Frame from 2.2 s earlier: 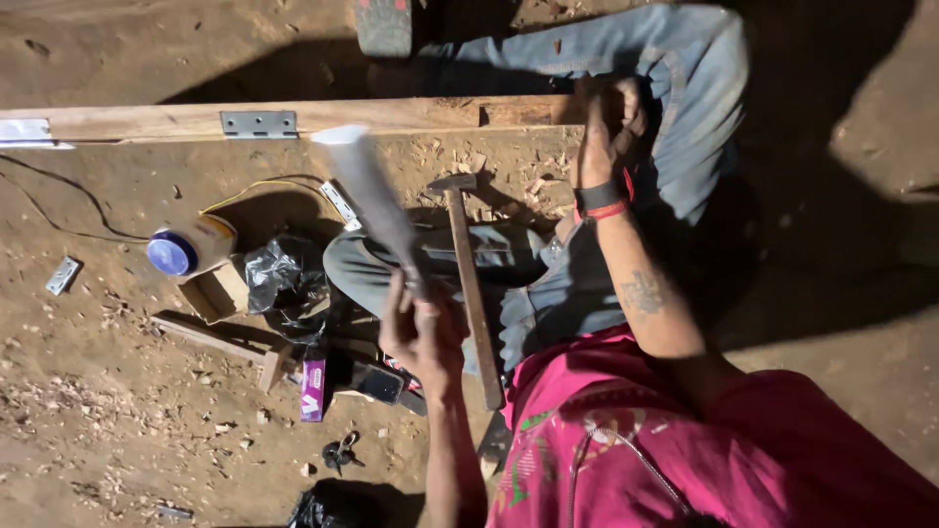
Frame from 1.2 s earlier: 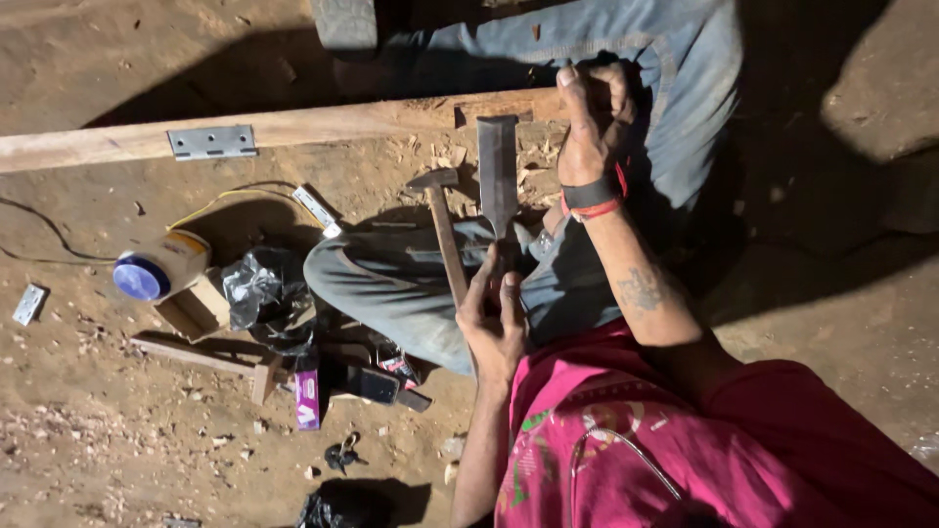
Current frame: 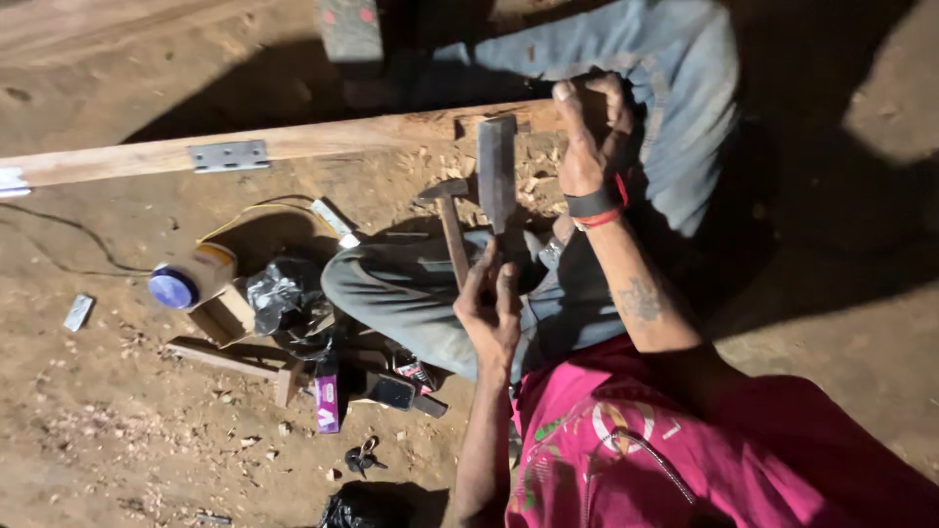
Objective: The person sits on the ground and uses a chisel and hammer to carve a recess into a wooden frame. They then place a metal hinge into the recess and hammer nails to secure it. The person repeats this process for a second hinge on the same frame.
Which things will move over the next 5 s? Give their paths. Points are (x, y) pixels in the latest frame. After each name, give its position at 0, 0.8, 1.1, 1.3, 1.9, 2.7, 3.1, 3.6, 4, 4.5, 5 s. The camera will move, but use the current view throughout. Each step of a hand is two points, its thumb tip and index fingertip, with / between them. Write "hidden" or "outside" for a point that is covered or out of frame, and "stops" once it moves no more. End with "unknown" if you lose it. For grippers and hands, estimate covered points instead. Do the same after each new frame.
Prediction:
wide chisel with orange handle: (497, 223) (488, 227) (488, 224) (480, 229) (509, 238) (518, 224) (517, 224) (508, 238) (453, 261) (433, 296) (430, 301)
left hand: (507, 266)/(493, 240) (493, 272)/(481, 246) (497, 267)/(482, 243) (486, 277)/(476, 247) (517, 289)/(503, 257) (529, 267)/(516, 241) (528, 268)/(515, 243) (518, 285)/(499, 256) (481, 306)/(451, 277) (471, 352)/(432, 306) (468, 350)/(428, 303)
right hand: (563, 93)/(581, 100) (568, 91)/(587, 105) (567, 81)/(582, 97) (564, 90)/(581, 97) (566, 90)/(578, 94) (568, 88)/(578, 92) (566, 91)/(579, 93) (571, 94)/(580, 101) (507, 146)/(540, 112) (517, 155)/(537, 103) (554, 164)/(556, 130)

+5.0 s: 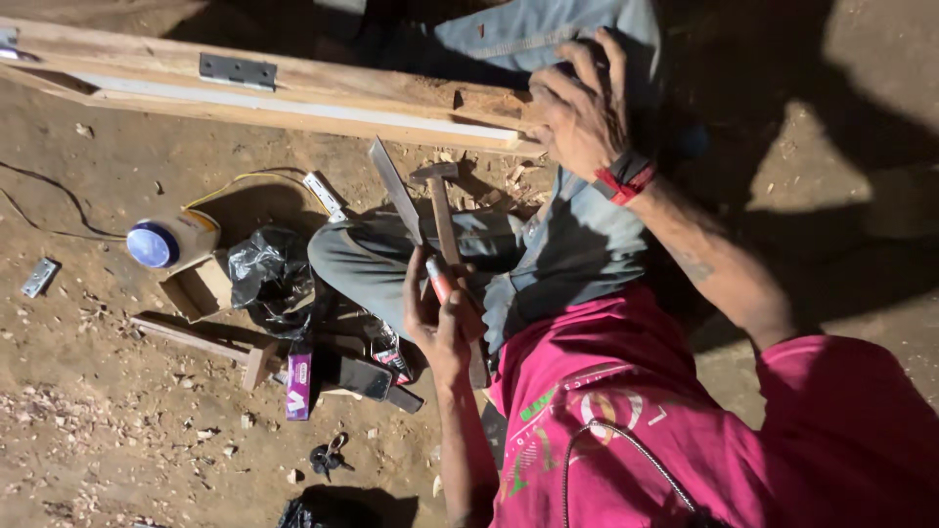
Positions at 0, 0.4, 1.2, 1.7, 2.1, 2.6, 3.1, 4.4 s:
wide chisel with orange handle: (421, 245) (435, 251) (486, 167) (606, 9) (482, 35) (495, 49) (463, 70) (502, 43)
wooden-handled hammer: (449, 249) (449, 249) (449, 249) (449, 249) (457, 269) (455, 269) (453, 274) (246, 366)
left hand: (456, 293)/(418, 250) (472, 297)/(435, 257) (481, 229)/(484, 185) (492, 171)/(507, 127) (461, 255)/(441, 230) (463, 254)/(443, 233) (469, 262)/(442, 228) (327, 379)/(226, 384)
right hand: (544, 133)/(547, 98) (543, 129)/(553, 130) (504, 317)/(427, 252) (647, 6)/outside (435, 106)/(457, 45) (446, 114)/(468, 52) (432, 138)/(441, 83) (456, 91)/(470, 44)

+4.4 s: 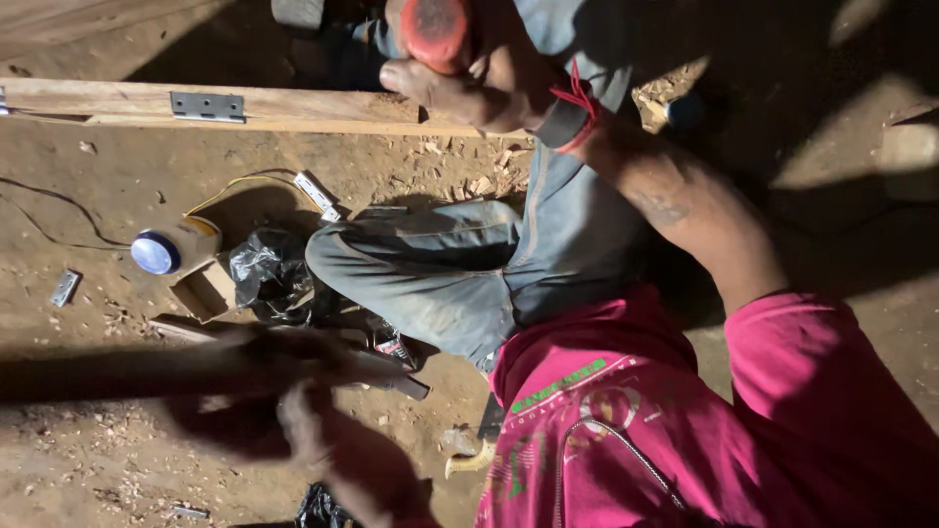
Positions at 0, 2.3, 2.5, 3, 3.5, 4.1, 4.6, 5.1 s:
wide chisel with orange handle: (434, 32) (520, 65) (359, 119) (338, 256) (456, 247) (497, 208) (508, 215) (512, 218)
wooden-handled hammer: (205, 373) (451, 256) stops
wooden frame: (271, 109) (271, 109) (271, 109) (308, 95) (307, 105) stops
left hand: (289, 380)/(188, 390) (375, 93)/(440, 65) (299, 92)/(352, 72) (347, 267)/(368, 259) (472, 288)/(445, 255) (499, 275)/(488, 229) (513, 273)/(500, 236) (514, 279)/(504, 244)
right hand: (393, 86)/(401, 36) (509, 15)/outside (416, 148)/(386, 137) (480, 106)/(483, 67) (534, 106)/(549, 59) (536, 125)/(542, 46) (499, 154)/(550, 48) (500, 161)/(542, 59)

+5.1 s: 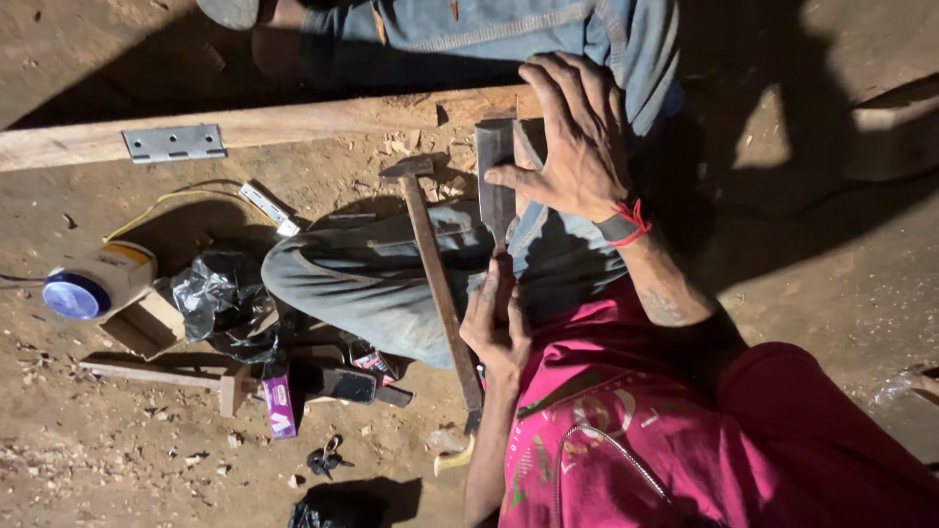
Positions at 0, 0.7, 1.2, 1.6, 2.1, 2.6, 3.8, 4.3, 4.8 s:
wide chisel with orange handle: (499, 232) (498, 225) (503, 215) (486, 241) (489, 232) (489, 221) (483, 219) (483, 213) (476, 232)
left hand: (504, 295)/(493, 261) (505, 291)/(494, 245) (518, 270)/(503, 239) (496, 290)/(477, 260) (499, 286)/(482, 253) (502, 273)/(483, 244) (498, 266)/(478, 241) (493, 265)/(475, 237) (490, 277)/(469, 252)
right hand: (485, 176)/(528, 66) (489, 164)/(528, 73) (491, 148)/(524, 71) (484, 165)/(527, 70) (479, 173)/(518, 71) (478, 159)/(516, 71) (466, 151)/(509, 66) (473, 143)/(512, 63) (458, 164)/(501, 65)

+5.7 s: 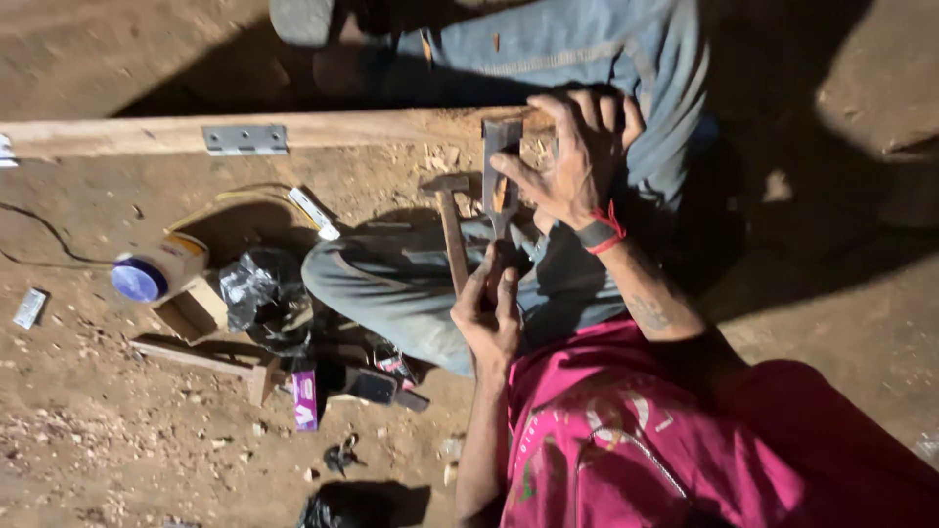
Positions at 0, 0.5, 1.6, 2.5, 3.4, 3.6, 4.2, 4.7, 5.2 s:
wide chisel with orange handle: (499, 227) (377, 284) (527, 244) (525, 228) (513, 226) (506, 241) (522, 240) (524, 226) (359, 284)
left hand: (507, 273)/(490, 249) (424, 315)/(402, 294) (534, 313)/(521, 258) (528, 280)/(518, 237) (516, 274)/(504, 239) (512, 284)/(501, 251) (526, 290)/(512, 251) (531, 268)/(514, 239) (397, 310)/(387, 284)
right hand: (492, 156)/(537, 99) (507, 131)/(492, 91) (521, 195)/(578, 92) (519, 173)/(565, 96) (505, 174)/(556, 97) (514, 186)/(555, 98) (519, 191)/(559, 102) (522, 179)/(561, 101) (507, 158)/(498, 92)

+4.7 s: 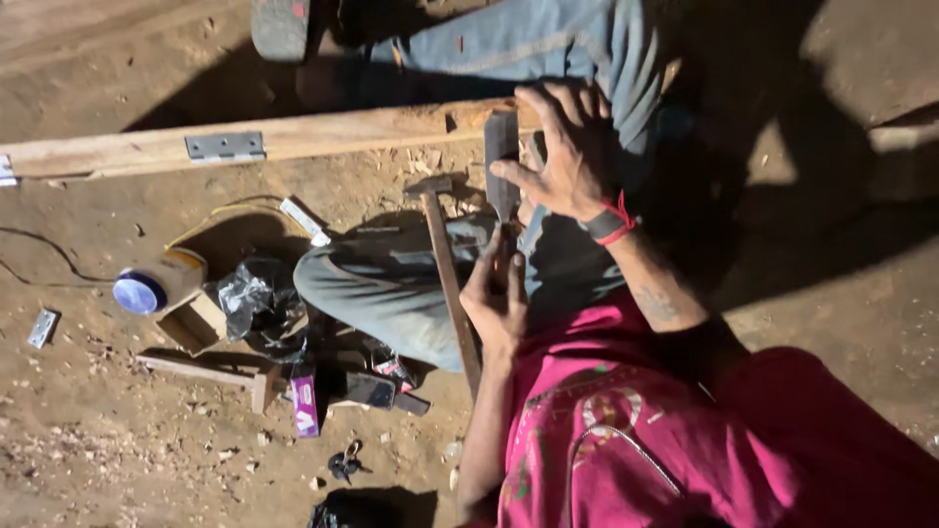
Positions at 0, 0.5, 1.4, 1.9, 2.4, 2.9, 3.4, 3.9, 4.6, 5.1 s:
wide chisel with orange handle: (503, 219) (345, 285) (414, 168) stops
wooden frame: (293, 136) (290, 139) (374, 132) (306, 149) (298, 146) (291, 137) stops
metal hinge: (302, 219) (302, 219) (302, 219) (302, 219) (298, 216) (294, 214) (291, 214) (491, 126) stops
left hand: (514, 260)/(496, 234) (384, 308)/(374, 284) (418, 197)/(395, 185) (432, 212)/(411, 196) (298, 185)/(268, 174) (299, 195)/(273, 196) (295, 197)/(276, 183) (482, 134)/(454, 138) (476, 121)/(476, 143) (478, 114)/(471, 147)
right hand: (495, 170)/(526, 92) (480, 152)/(463, 88) (469, 84)/(486, 73) (477, 86)/(473, 74) (505, 73)/outside (538, 58)/(525, 19) (561, 93)/(554, 62) (531, 106)/(522, 88) (517, 113)/(518, 96) (503, 113)/(518, 95)

